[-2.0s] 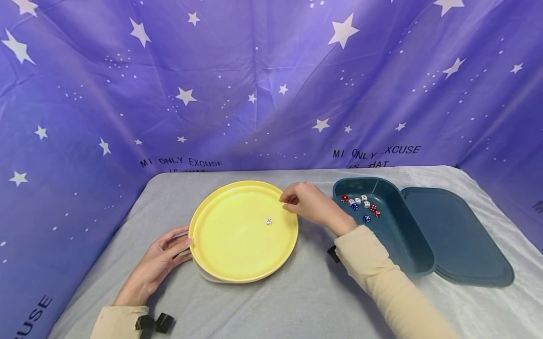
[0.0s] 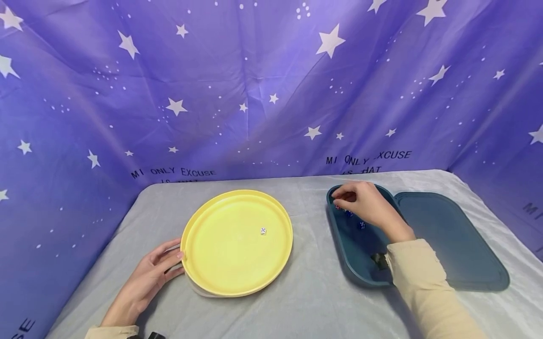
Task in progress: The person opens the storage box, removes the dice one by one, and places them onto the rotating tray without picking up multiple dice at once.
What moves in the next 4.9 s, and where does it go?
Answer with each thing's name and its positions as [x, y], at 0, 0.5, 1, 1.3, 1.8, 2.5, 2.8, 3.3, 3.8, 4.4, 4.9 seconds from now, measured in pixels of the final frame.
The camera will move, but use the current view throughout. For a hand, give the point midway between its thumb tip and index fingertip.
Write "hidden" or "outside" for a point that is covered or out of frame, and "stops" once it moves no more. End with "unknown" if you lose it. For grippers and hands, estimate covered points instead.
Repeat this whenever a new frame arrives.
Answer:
blue die: [349, 213] [349, 213] [349, 213] [349, 213] [349, 213] [350, 214] [350, 214] [351, 213] [351, 206] [348, 201] [331, 199]
right hand: [338, 202] [351, 205] [354, 209] [355, 212] [355, 217] [356, 218] [356, 218] [358, 216] [356, 209] [354, 203] [337, 202]

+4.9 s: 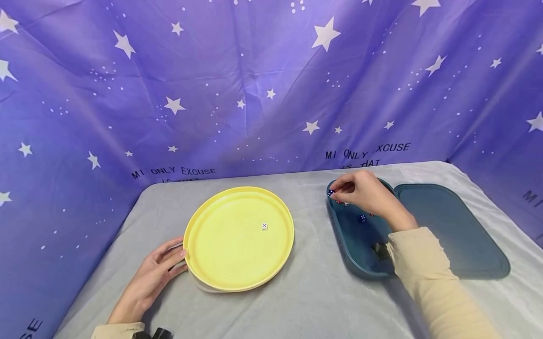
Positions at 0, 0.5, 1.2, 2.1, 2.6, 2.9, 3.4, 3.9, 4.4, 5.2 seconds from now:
blue die: [330, 193] [314, 195] [294, 203] [279, 214] [274, 218] [272, 222] [268, 229] stops
right hand: [336, 196] [318, 198] [299, 205] [284, 216] [278, 222] [275, 225] [272, 231] [277, 223] [288, 215] [308, 204]

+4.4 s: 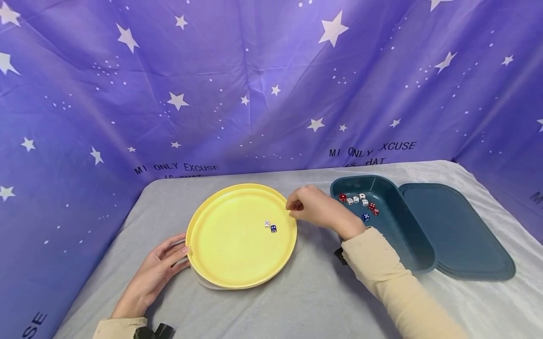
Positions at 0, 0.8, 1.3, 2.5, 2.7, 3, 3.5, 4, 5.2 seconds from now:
right hand: [292, 214] [312, 203] [321, 199] [345, 193] [348, 194] [350, 195] [351, 198] [350, 199] [352, 202]

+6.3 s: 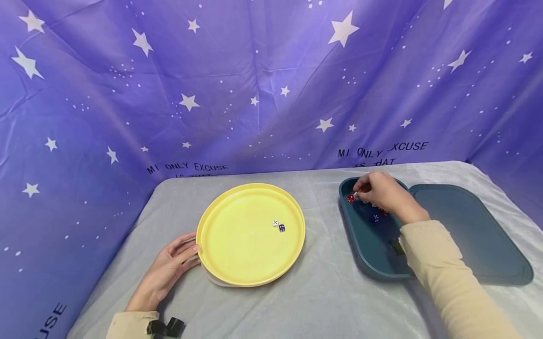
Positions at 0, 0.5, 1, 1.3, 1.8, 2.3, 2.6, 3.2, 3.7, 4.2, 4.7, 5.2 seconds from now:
white die: [356, 195] [345, 191] [337, 190] [330, 191] [318, 196] [312, 196] [306, 199] [296, 206] [292, 212] [290, 214] stops
right hand: [360, 195] [348, 190] [340, 190] [334, 193] [323, 198] [315, 199] [310, 202] [300, 209] [296, 214] [293, 215] stops

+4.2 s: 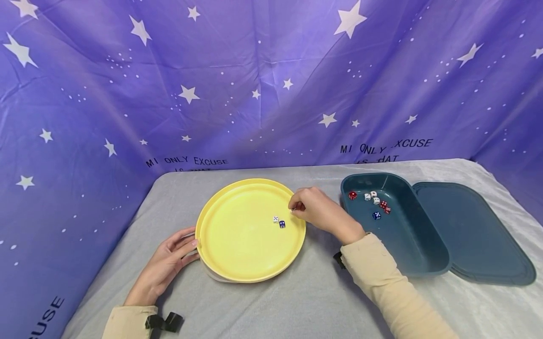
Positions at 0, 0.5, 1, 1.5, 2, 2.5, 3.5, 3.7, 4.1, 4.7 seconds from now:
right hand: [295, 212] [293, 214] [293, 213] [295, 212] [305, 206] [313, 202] [330, 192] [334, 191] [339, 193] [348, 194]

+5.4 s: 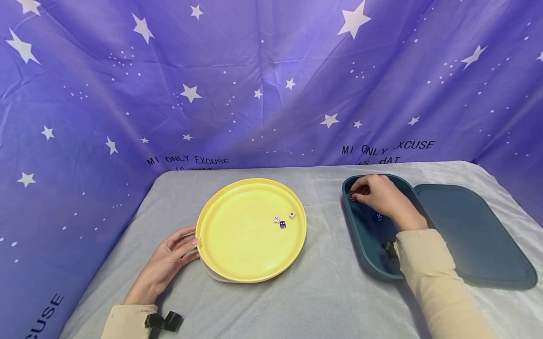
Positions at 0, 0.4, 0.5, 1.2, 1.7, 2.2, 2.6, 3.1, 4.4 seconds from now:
red die: [353, 198] [353, 198] [353, 198] [354, 198] [355, 198] [355, 199] [355, 200] [357, 198] [353, 186]

